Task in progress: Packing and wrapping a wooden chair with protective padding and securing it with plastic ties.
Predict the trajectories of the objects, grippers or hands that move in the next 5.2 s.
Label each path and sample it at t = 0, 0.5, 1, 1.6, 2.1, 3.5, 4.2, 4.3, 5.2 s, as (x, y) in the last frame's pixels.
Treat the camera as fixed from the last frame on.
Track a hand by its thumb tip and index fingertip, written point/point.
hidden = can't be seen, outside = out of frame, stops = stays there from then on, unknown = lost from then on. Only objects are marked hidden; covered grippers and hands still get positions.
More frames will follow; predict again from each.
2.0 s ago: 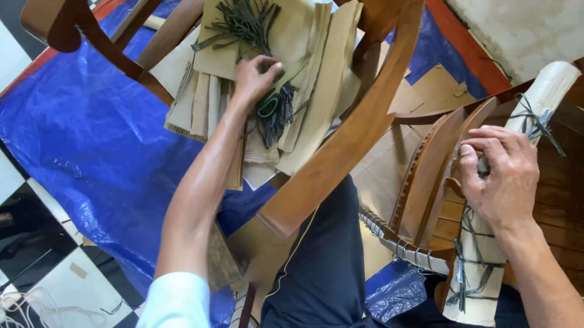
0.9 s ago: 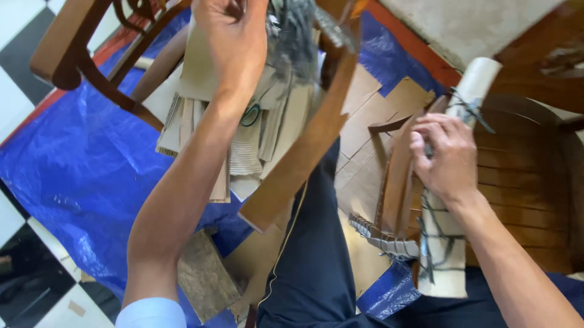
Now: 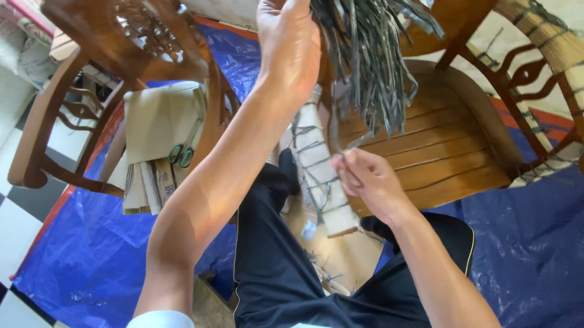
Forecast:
bundle of dark plastic ties: (363, 47) (397, 57) (418, 145) (388, 141) stops
single dark plastic tie: (336, 132) (421, 164) (577, 218) (409, 154) (396, 162) (299, 75) (296, 35) (295, 35) (300, 56)
left hand: outside (381, 18)/(380, 6) (430, 137)/(422, 121) (413, 162)/(421, 185) (384, 191)/(382, 205) (286, 61)/(288, 58) (288, 41)/(285, 38) (295, 43)/(291, 40) (300, 53)/(300, 71)
right hand: (347, 154)/(343, 171) (442, 209)/(433, 215) outside/(571, 238) (412, 206)/(413, 201) (404, 151)/(385, 154) (331, 66)/(325, 64) (302, 36)/(300, 37) (299, 37)/(297, 35) (305, 59)/(304, 54)

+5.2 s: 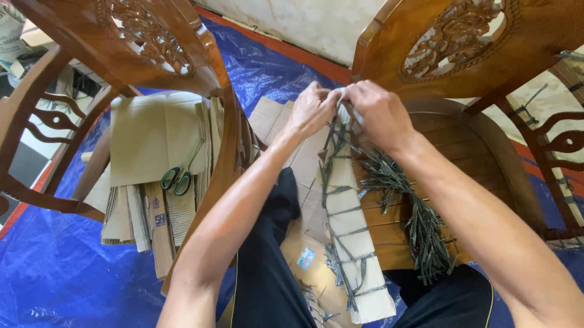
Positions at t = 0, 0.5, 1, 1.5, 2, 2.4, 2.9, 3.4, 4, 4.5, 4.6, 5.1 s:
single dark plastic tie: (340, 95) (340, 100) (340, 100) (340, 79) (347, 85) (344, 89) (341, 100) (339, 97) (338, 100) (340, 104) (339, 102) (343, 110)
left hand: (338, 90)/(332, 107) (305, 90)/(316, 92) (307, 95)/(316, 103) (343, 80)/(342, 79) (338, 101)/(338, 90) (340, 106)/(340, 96) (338, 104)/(335, 99) (335, 110)/(323, 104) (336, 115)/(328, 110) (340, 113)/(334, 110) (339, 114)/(333, 111) (339, 119)/(329, 121)
right hand: (349, 103)/(348, 97) (354, 104)/(357, 99) (352, 87)/(355, 91) (342, 102)/(341, 98) (343, 96)/(344, 94) (344, 96)/(346, 93) (342, 104)/(342, 96) (344, 103)/(348, 105) (336, 103)/(347, 109) (340, 100)/(347, 104) (339, 101)/(346, 103) (345, 96)/(350, 87)

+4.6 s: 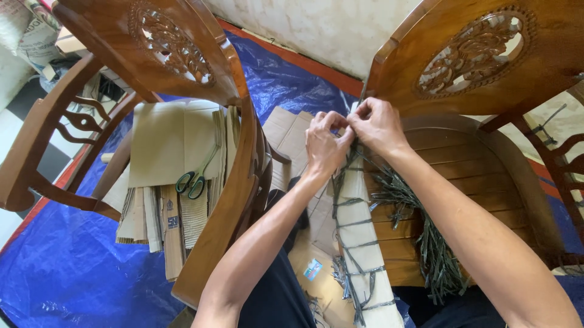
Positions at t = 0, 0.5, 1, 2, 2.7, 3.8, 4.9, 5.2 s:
left hand: (350, 128)/(345, 125) (349, 133)/(340, 134) (346, 132)/(341, 127) (346, 132)/(342, 134) (344, 138)/(339, 139) (355, 156)/(336, 143) (358, 157)/(339, 146) (358, 157)/(339, 147)
right hand: (350, 116)/(357, 118) (356, 111)/(362, 103) (356, 108)/(362, 104) (357, 111)/(361, 102) (358, 112)/(361, 103) (360, 109)/(365, 100) (360, 105)/(365, 98) (366, 106)/(366, 97)

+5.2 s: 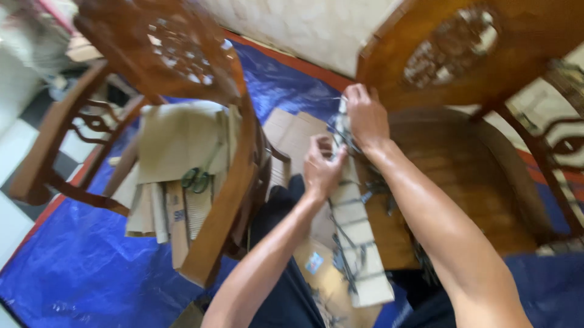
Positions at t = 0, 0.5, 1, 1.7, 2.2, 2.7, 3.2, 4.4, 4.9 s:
bundle of dark plastic ties: (411, 237) (411, 237) (427, 209) (409, 221) (406, 202) (391, 224) (372, 251) stops
large folded cardboard sheet: hidden hidden hidden hidden hidden (221, 262) (213, 266) (218, 279) (220, 278)
left hand: (345, 148)/(328, 140) (349, 141)/(331, 134) (351, 143)/(332, 137) (344, 140)/(325, 136) (264, 229)/(261, 221) (225, 269)/(210, 270) (212, 270)/(191, 275) (197, 281)/(190, 275) (179, 265)/(168, 262)
right hand: (351, 101)/(351, 92) (437, 195)/(451, 195) (414, 209)/(426, 199) (404, 211)/(403, 212) (415, 208)/(424, 202) (256, 234)/(252, 225) (187, 268)/(178, 243) (181, 285)/(170, 257) (192, 276)/(174, 242)

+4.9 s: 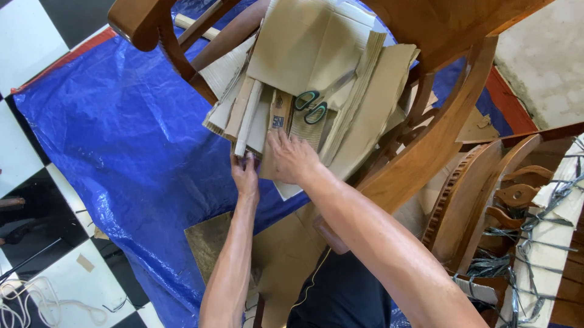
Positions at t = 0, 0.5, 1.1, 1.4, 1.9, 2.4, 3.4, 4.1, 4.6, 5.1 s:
large folded cardboard sheet: (283, 187) (283, 187) (282, 187) (280, 183) (260, 171) (210, 176) (134, 177) (274, 116) (319, 83) (334, 71)
stack of curved cardboard pieces with ragged edges: (222, 111) (222, 111) (222, 111) (222, 111) (222, 111) (222, 111) hidden hidden hidden (219, 124)
left hand: (250, 153)/(238, 143) (259, 160)/(258, 152) (262, 159)/(254, 144) (263, 156)/(254, 143) (248, 178)/(241, 160) (203, 236)/(190, 213) (94, 315)/(80, 281) (203, 181)/(190, 155) (244, 116)/(226, 94) (218, 141)/(217, 139)
right hand: (276, 177)/(271, 132) (282, 181)/(270, 131) (268, 178)/(268, 129) (271, 178)/(270, 126) (276, 175)/(275, 123) (278, 171)/(280, 121) (288, 119)/(283, 128) (367, 105)/(370, 85) (437, 43)/(434, 32) (474, 46)/(474, 36)

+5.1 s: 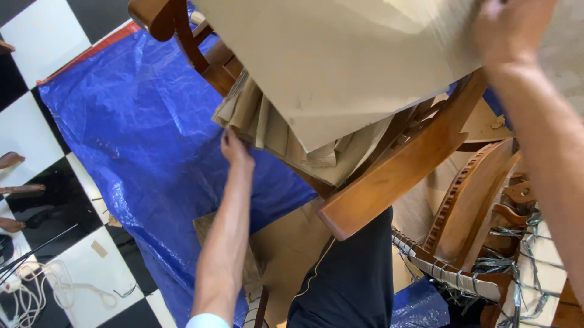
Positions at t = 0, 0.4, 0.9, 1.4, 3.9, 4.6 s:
stack of curved cardboard pieces with ragged edges: (230, 109) (229, 118) (233, 110) (238, 126) (177, 111) (244, 73)
left hand: (229, 126)/(229, 125) (253, 135)/(258, 135) (234, 128)/(249, 121) (214, 139)/(224, 137) (91, 248)/(57, 239) (87, 237)/(83, 213)
right hand: (494, 5)/outside (278, 153)/(268, 104) (268, 158)/(248, 118) (284, 154)/(269, 121) (331, 131)/(331, 128) (443, 96)/(435, 95)

